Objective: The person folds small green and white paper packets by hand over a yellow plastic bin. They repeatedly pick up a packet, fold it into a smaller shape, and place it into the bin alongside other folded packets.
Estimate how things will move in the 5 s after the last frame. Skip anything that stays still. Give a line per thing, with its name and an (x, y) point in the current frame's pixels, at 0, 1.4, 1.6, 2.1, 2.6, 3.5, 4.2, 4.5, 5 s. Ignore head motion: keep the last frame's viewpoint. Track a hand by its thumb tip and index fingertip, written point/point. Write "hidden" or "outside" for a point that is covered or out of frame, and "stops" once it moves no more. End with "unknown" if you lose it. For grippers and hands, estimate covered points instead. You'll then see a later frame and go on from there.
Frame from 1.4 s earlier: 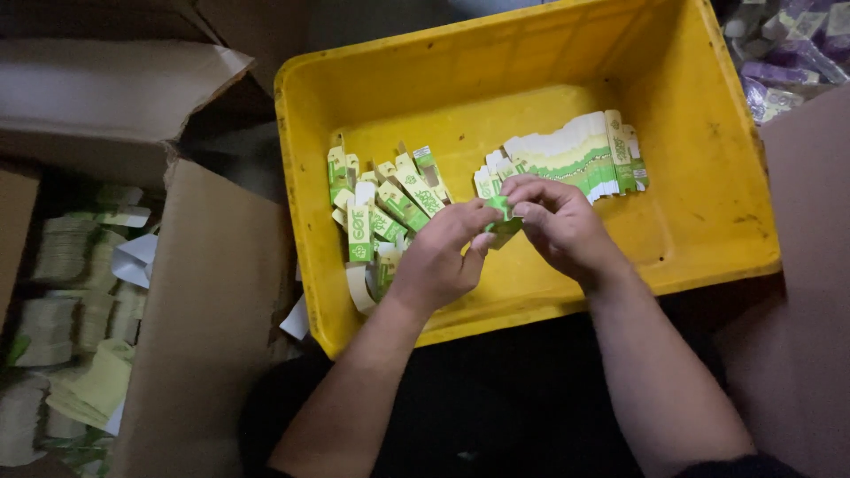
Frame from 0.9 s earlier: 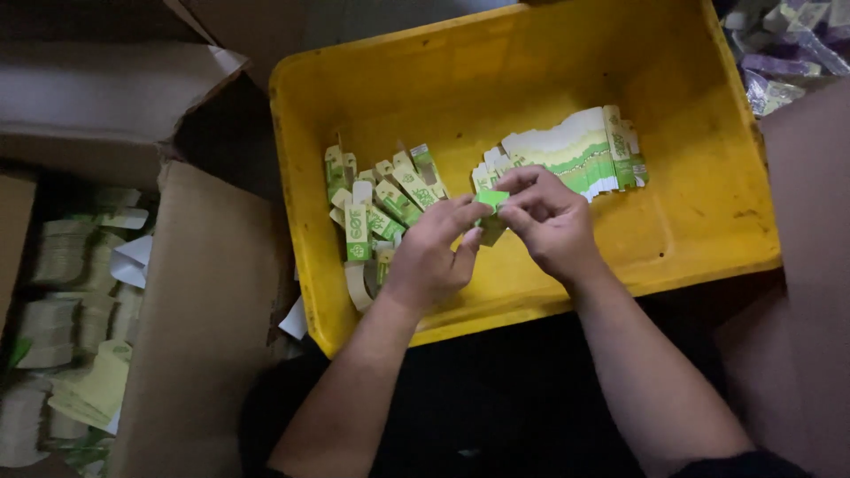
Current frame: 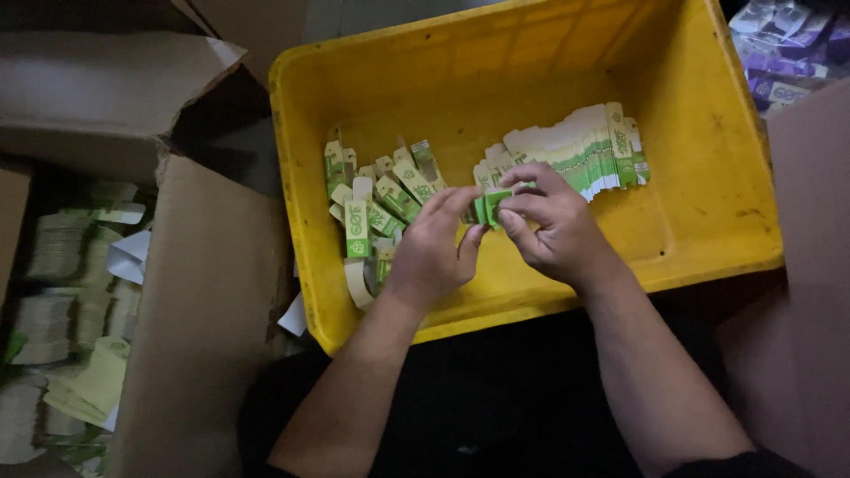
green and cream paper carton: (491, 208) (462, 188) (428, 203) (406, 209) (380, 216) stops
green and cream paper carton: hidden hidden (523, 176) (530, 153) (476, 205) (464, 204) (471, 246) (474, 252) (476, 230)
left hand: (479, 227)/(479, 191) (467, 207)/(457, 176) (440, 221)/(441, 188) (427, 231)/(428, 206) (502, 241)/(491, 189) (480, 224)/(467, 178) (477, 247)/(495, 241) (480, 256)/(494, 243) (477, 244)/(482, 235)
right hand: (499, 208)/(494, 208) (509, 186)/(506, 153) (507, 178)/(537, 158) (557, 177)/(552, 176) (485, 219)/(474, 211) (486, 220)/(483, 181) (479, 240)/(498, 196) (482, 246)/(502, 217) (490, 239)/(503, 203)

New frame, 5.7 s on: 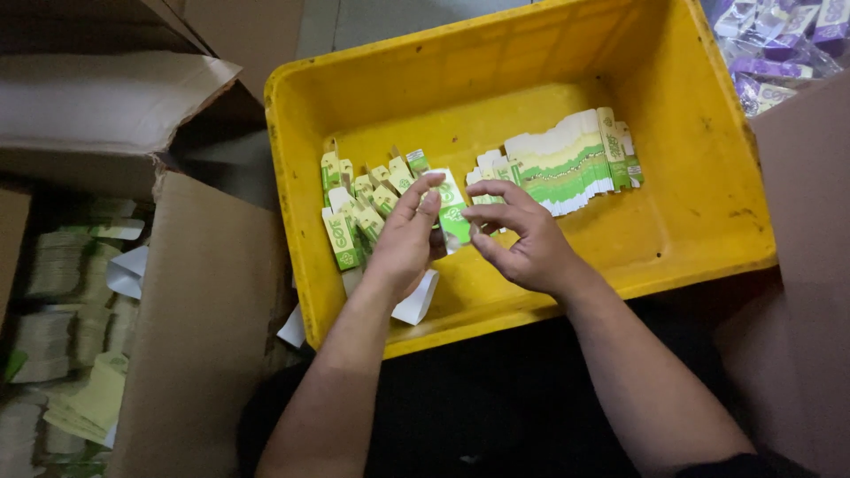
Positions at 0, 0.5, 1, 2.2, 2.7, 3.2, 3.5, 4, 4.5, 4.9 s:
green and cream paper carton: (450, 210) (471, 215) (466, 222) (471, 227) (465, 222) (490, 196) (493, 197) (492, 202) (393, 210) hidden
left hand: (430, 199)/(438, 182) (476, 227)/(465, 192) (466, 217)/(468, 200) (465, 228)/(469, 208) (484, 242)/(456, 188) (478, 242)/(477, 197) (475, 241)/(473, 198) (490, 257)/(484, 212) (413, 233)/(407, 221) (414, 227)/(395, 209)
right hand: (472, 235)/(459, 212) (490, 208)/(482, 197) (482, 213)/(469, 212) (487, 230)/(484, 222) (487, 227)/(474, 224) (491, 247)/(500, 203) (489, 256)/(499, 198) (481, 258)/(483, 198) (485, 195)/(503, 173) (528, 203)/(549, 161)

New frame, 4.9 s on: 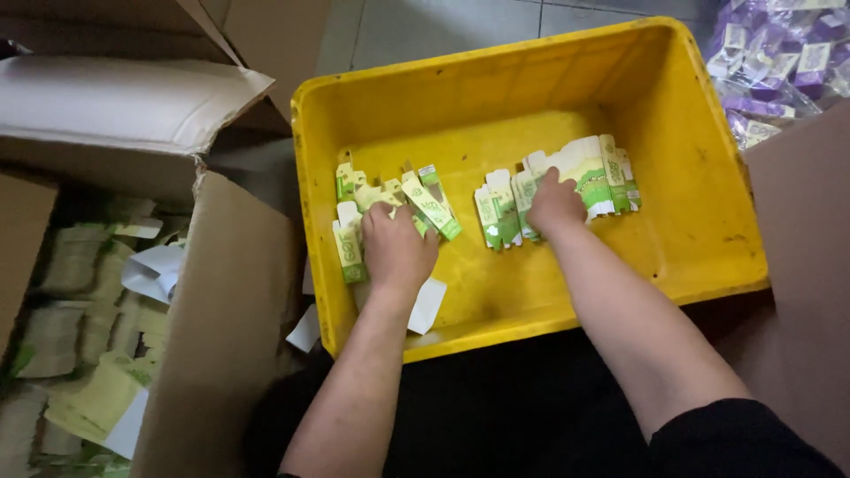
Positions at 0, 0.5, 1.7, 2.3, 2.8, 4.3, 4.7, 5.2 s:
green and cream paper carton: (542, 186) (513, 231) (501, 227) (509, 227) (506, 226) (494, 219) (497, 225) (494, 218)
left hand: (427, 234)/(410, 217) (495, 268)/(496, 200) (512, 257)/(495, 217) (513, 251)/(506, 220) (515, 251)/(510, 223) (508, 240)/(507, 220) (492, 238)/(504, 208) (481, 243)/(487, 224)
right hand: (532, 218)/(553, 179) (536, 225)/(522, 210) (503, 240)/(509, 217) (527, 221)/(518, 210) (519, 224)/(516, 218) (500, 240)/(516, 208) (500, 242)/(498, 200) (488, 245)/(494, 199)

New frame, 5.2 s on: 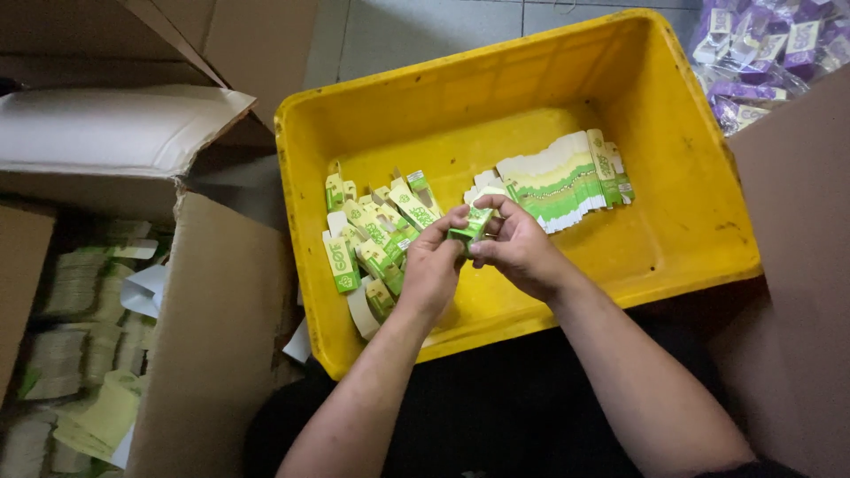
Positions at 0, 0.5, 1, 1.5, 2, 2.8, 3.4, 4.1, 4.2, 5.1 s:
green and cream paper carton: (473, 223) (485, 226) (412, 194) (387, 214) (394, 215) stops
green and cream paper carton: hidden hidden hidden (528, 198) (498, 250) (478, 230) (482, 230) (487, 230) (481, 224) (470, 228)
left hand: (463, 248)/(467, 229) (489, 250)/(485, 212) (442, 218)/(421, 193) (421, 241)/(414, 228) (499, 277)/(490, 222) (488, 254)/(465, 219) (493, 258)/(474, 211) (489, 252)/(490, 234) (479, 247)/(481, 227) (479, 244)/(473, 239)
right hand: (469, 250)/(474, 204) (493, 244)/(491, 197) (522, 188)/(536, 179) (532, 219)/(543, 203) (494, 242)/(495, 199) (485, 250)/(493, 207) (484, 239)/(486, 224) (511, 222)/(511, 223) (512, 223)/(504, 217) (480, 239)/(481, 234)

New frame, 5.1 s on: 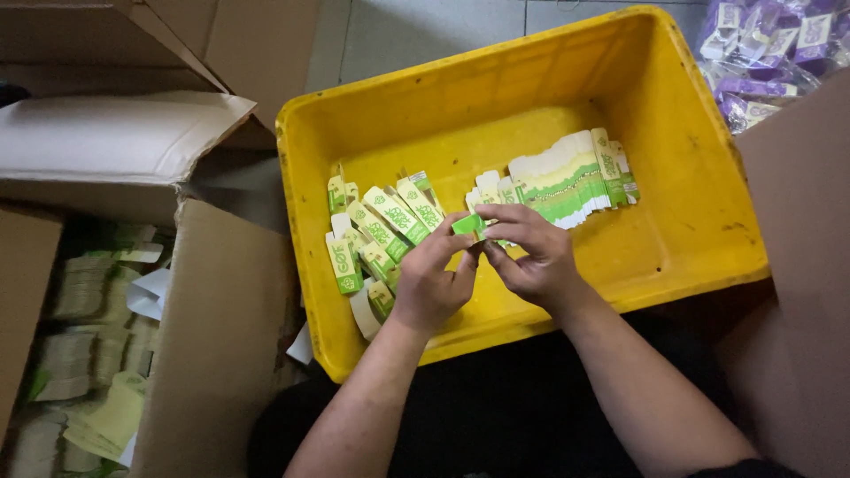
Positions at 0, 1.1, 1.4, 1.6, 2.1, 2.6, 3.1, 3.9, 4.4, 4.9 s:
green and cream paper carton: (470, 228) (479, 231) (473, 225) (472, 216) (485, 235) (399, 220) (406, 223) stops
green and cream paper carton: hidden hidden hidden hidden hidden hidden (529, 201) (515, 172) (511, 267) (502, 262)
left hand: (480, 245)/(474, 239) (481, 243)/(471, 218) (484, 245)/(486, 226) (481, 251)/(491, 231) (482, 251)/(490, 221) (429, 250)/(431, 223) (449, 311)/(439, 272) (453, 327)/(440, 288) (516, 305)/(493, 247) (511, 296)/(483, 240)
right hand: (480, 240)/(481, 235) (485, 232)/(477, 232) (487, 241)/(503, 198) (482, 242)/(495, 194) (496, 251)/(488, 204) (503, 213)/(530, 188) (550, 217)/(555, 211) (548, 177)/(555, 169) (512, 251)/(499, 237) (515, 236)/(508, 237)

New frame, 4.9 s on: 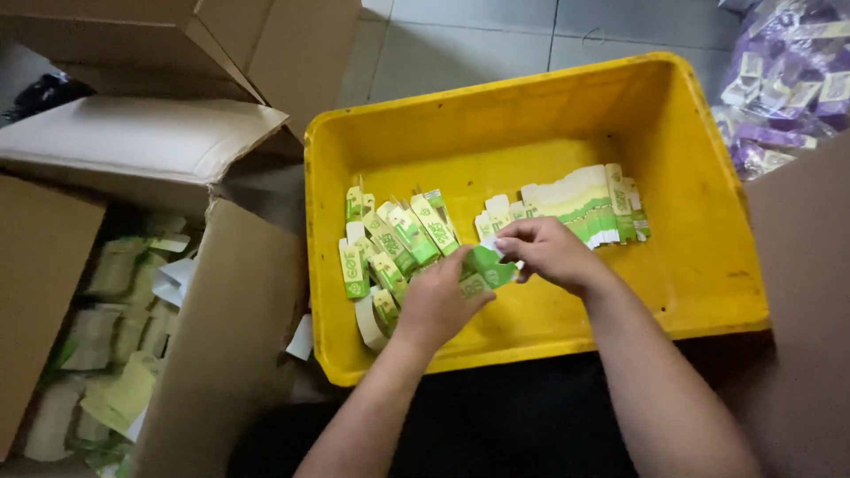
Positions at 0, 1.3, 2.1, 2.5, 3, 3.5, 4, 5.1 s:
green and cream paper carton: (485, 268) (472, 247) (469, 250) (457, 245) (452, 248) (466, 249) (454, 237) (459, 226)
left hand: (493, 301)/(470, 247) (471, 266)/(460, 234) (476, 267)/(472, 254) (462, 262)/(456, 257) (462, 261)/(438, 237) (470, 268)/(460, 232) (452, 260)/(456, 238) (454, 253)/(450, 237)
right hand: (497, 245)/(491, 245) (474, 256)/(471, 240) (486, 242)/(483, 231) (475, 253)/(468, 247) (462, 245)/(456, 250) (467, 259)/(469, 218) (466, 262)/(462, 219) (470, 256)/(473, 215)

